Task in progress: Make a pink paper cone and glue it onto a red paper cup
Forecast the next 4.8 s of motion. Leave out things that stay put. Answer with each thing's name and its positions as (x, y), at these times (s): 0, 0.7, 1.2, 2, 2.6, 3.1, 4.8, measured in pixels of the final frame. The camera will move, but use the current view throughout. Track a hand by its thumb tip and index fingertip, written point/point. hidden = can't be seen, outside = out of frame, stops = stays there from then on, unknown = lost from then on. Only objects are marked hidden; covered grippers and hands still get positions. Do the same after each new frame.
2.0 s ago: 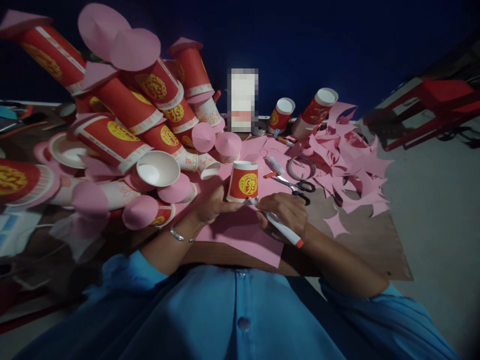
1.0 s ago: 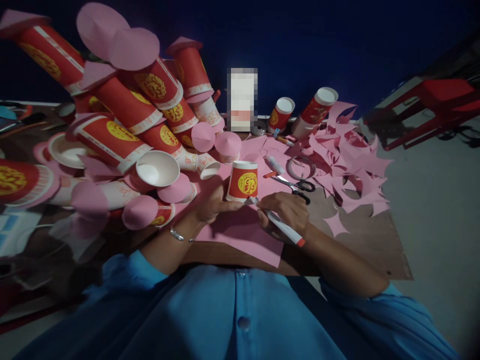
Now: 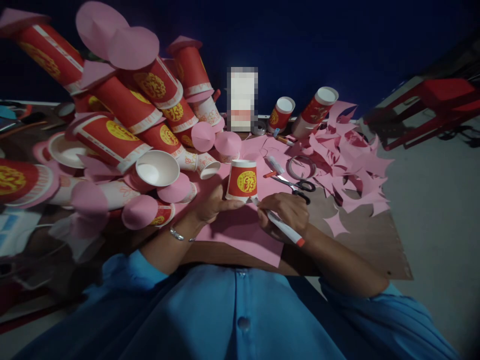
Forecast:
white glue pen with orange end: (281, 224) (282, 229) (281, 227) (282, 229) (279, 228) (288, 221) (274, 186)
left hand: (244, 206)/(250, 181) (244, 204)/(249, 174) (243, 204)/(248, 180) (244, 207)/(248, 180) (246, 208)/(250, 177) (242, 205)/(246, 175) (244, 201)/(241, 171)
right hand: (259, 209)/(257, 211) (259, 214)/(258, 218) (258, 213)/(256, 214) (259, 216)/(257, 218) (256, 216)/(254, 218) (266, 207)/(262, 203) (247, 204)/(264, 174)

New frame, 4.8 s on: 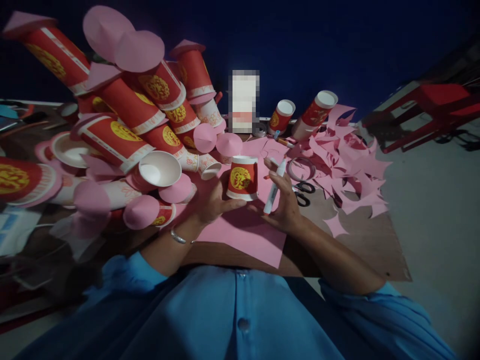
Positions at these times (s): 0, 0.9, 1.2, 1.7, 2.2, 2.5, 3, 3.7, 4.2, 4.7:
white glue pen with orange end: (275, 187) (281, 223) (279, 221) (284, 224) stops
right hand: (248, 205)/(265, 175) (261, 212)/(261, 209) (260, 211)/(260, 208) (264, 211)/(262, 212) (261, 210)/(261, 211) (261, 211)/(260, 213) (264, 211)/(262, 213) (262, 210)/(260, 210) (262, 209)/(261, 212) (261, 212)/(260, 214)

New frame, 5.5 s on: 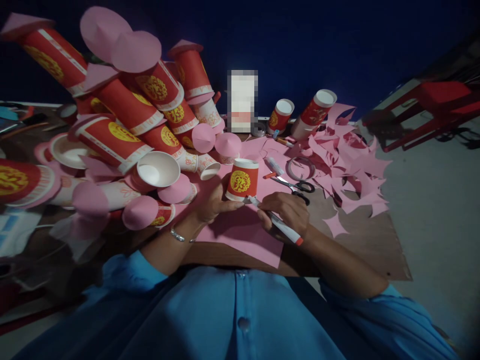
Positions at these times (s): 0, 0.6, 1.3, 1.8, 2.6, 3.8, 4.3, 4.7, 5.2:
white glue pen with orange end: (278, 223) (279, 224) (280, 222) (281, 220) (279, 223) (279, 211) (280, 225) (279, 222) (283, 226)
left hand: (244, 204)/(245, 178) (243, 205)/(247, 179) (242, 205)/(246, 180) (243, 203)/(245, 175) (242, 203)/(242, 173) (236, 196)/(239, 176) (239, 198)/(240, 176) stops
right hand: (259, 211)/(258, 212) (258, 209)/(258, 211) (261, 207)/(260, 211) (262, 205)/(261, 209) (259, 208)/(259, 213) (260, 211)/(260, 196) (257, 216)/(257, 214) (257, 212)/(257, 211) (261, 213)/(260, 215)

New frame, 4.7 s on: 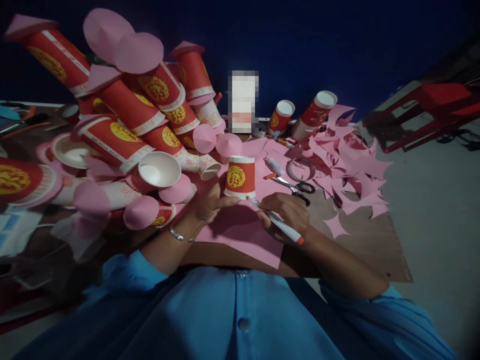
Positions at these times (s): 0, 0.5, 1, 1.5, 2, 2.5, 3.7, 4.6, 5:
white glue pen with orange end: (279, 223) (283, 227) (279, 227) (279, 226) (286, 212) (276, 183) (283, 223) (281, 223) (280, 228)
left hand: (241, 199)/(244, 173) (239, 200)/(241, 176) (243, 202)/(243, 172) (243, 203)/(243, 174) (241, 197)/(243, 173) (234, 204)/(249, 183) (237, 199)/(241, 178) stops
right hand: (258, 212)/(258, 211) (262, 214)/(260, 215) (257, 214)/(257, 217) (255, 214)/(255, 214) (266, 211)/(261, 200) (249, 207)/(263, 174) (263, 213)/(259, 213) (263, 211)/(260, 214) (261, 218)/(257, 217)

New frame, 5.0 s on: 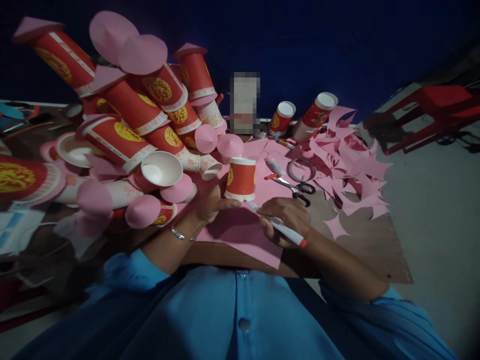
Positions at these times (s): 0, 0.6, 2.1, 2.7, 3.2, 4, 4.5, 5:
white glue pen with orange end: (281, 227) (279, 227) (276, 227) (283, 228) (282, 188) (273, 182) (290, 194) (279, 223)
left hand: (240, 203)/(242, 177) (244, 207)/(245, 177) (245, 206)/(243, 174) (244, 204)/(241, 175) (236, 194)/(241, 171) (244, 208)/(253, 187) (240, 198)/(246, 175) unknown
right hand: (262, 217)/(258, 217) (258, 215)/(256, 214) (258, 218)/(254, 216) (263, 217)/(260, 215) (263, 194)/(268, 180) (249, 206)/(262, 173) (275, 197)/(272, 179) (261, 216)/(260, 210)

